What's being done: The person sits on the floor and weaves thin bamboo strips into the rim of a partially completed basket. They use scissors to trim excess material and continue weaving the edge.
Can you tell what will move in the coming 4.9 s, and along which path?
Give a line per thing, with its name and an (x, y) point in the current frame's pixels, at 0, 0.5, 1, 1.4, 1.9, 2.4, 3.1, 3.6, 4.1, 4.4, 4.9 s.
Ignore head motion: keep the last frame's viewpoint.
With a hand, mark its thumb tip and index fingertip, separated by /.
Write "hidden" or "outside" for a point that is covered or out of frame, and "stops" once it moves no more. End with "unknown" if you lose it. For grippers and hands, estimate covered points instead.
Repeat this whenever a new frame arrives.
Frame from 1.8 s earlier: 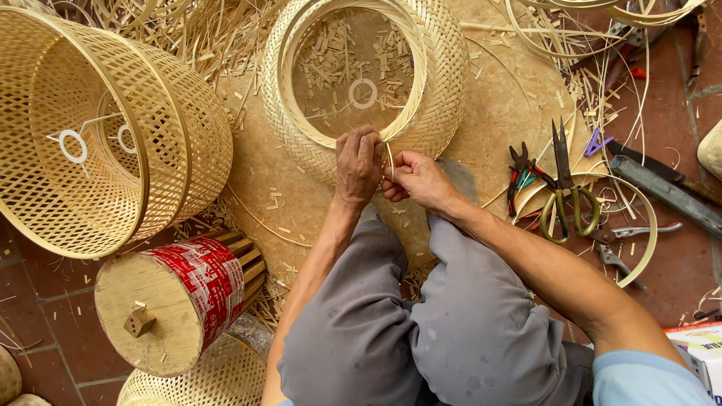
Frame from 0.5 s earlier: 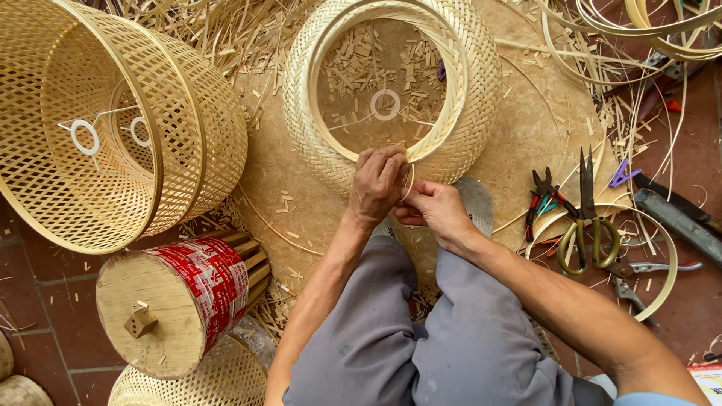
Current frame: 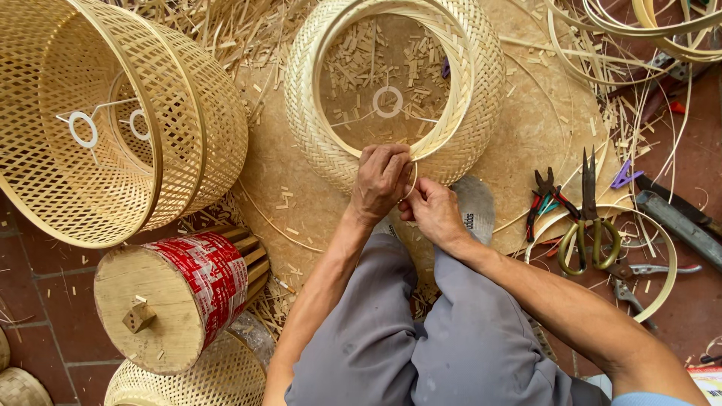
round woven bamboo basket: (394, 86) (393, 89) (391, 91) (394, 94) (400, 95) (397, 94) (392, 95) (391, 94) (389, 92) (382, 89) (377, 89)
right hand: (405, 187)/(403, 197) (410, 187)/(409, 200) (411, 200)/(411, 215) (411, 199)/(411, 214) (409, 196)/(407, 209) (412, 194)/(410, 203) (411, 198)/(409, 208) (410, 199)/(410, 213) (411, 196)/(409, 201) stops

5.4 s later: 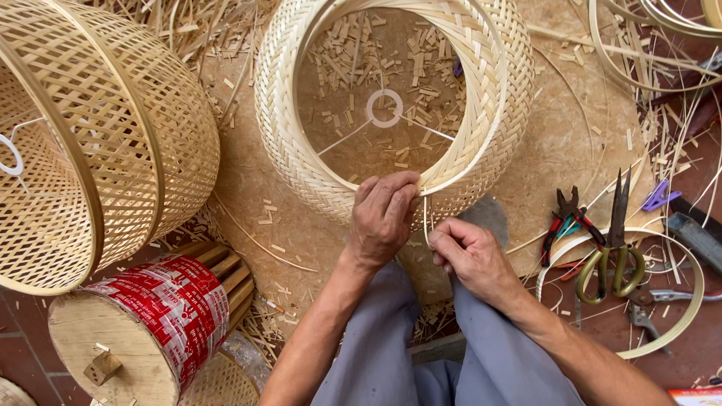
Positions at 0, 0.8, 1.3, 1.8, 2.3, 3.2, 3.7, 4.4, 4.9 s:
thin bamboo binding strip: (425, 218) (435, 210) (436, 210) (436, 212) (431, 212) (438, 211) (435, 212) (438, 211) (434, 198)
right hand: (432, 238)/(432, 251) (425, 230)/(422, 245) (428, 229)/(423, 245) (425, 230)/(423, 246) (418, 225)/(423, 234) (426, 228)/(425, 245) (421, 225)/(419, 241) (430, 208)/(436, 218) (433, 173)/(442, 164)

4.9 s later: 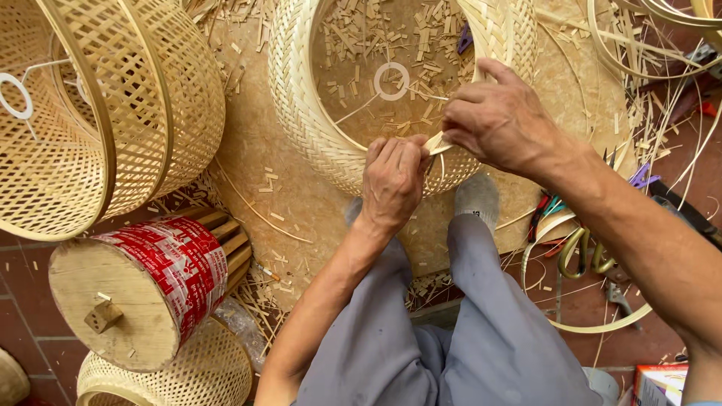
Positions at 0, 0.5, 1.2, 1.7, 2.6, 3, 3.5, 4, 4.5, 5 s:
round woven bamboo basket: (402, 65) (403, 66) (403, 64) (405, 66) (400, 66) (401, 62) (399, 64) (396, 69) (410, 59) (419, 46)
thin bamboo binding strip: (442, 164) (441, 163) (435, 152) (429, 110) (426, 99) (436, 111) (435, 124) (432, 126) (447, 88) (455, 123)
left hand: (424, 149)/(419, 154) (426, 151)/(420, 155) (428, 152)/(432, 142) (428, 151)/(433, 141) (427, 146)/(427, 135) (427, 144)/(424, 130) (423, 150)/(422, 126) (420, 157)/(422, 137) (439, 110)/(441, 105) (447, 103)/(449, 92)
right hand: (442, 138)/(451, 129) (441, 129)/(436, 111) (440, 121)/(441, 117) (428, 96)/(433, 56) (424, 81)/(427, 90) (433, 111)/(433, 107) (438, 105)/(435, 88) (430, 114)/(428, 102) (451, 115)/(464, 105) (460, 160)/(461, 148)

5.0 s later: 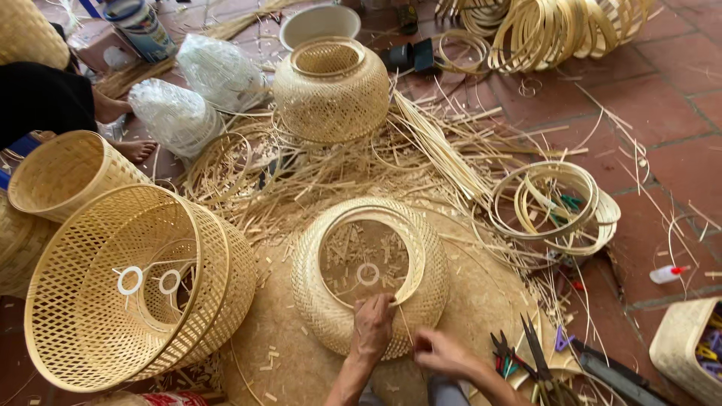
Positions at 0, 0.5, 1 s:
round woven bamboo basket: (370, 275) (368, 262) (370, 256)
right hand: (416, 353)/(415, 344) (403, 329)/(405, 334) (417, 312)/(410, 322)

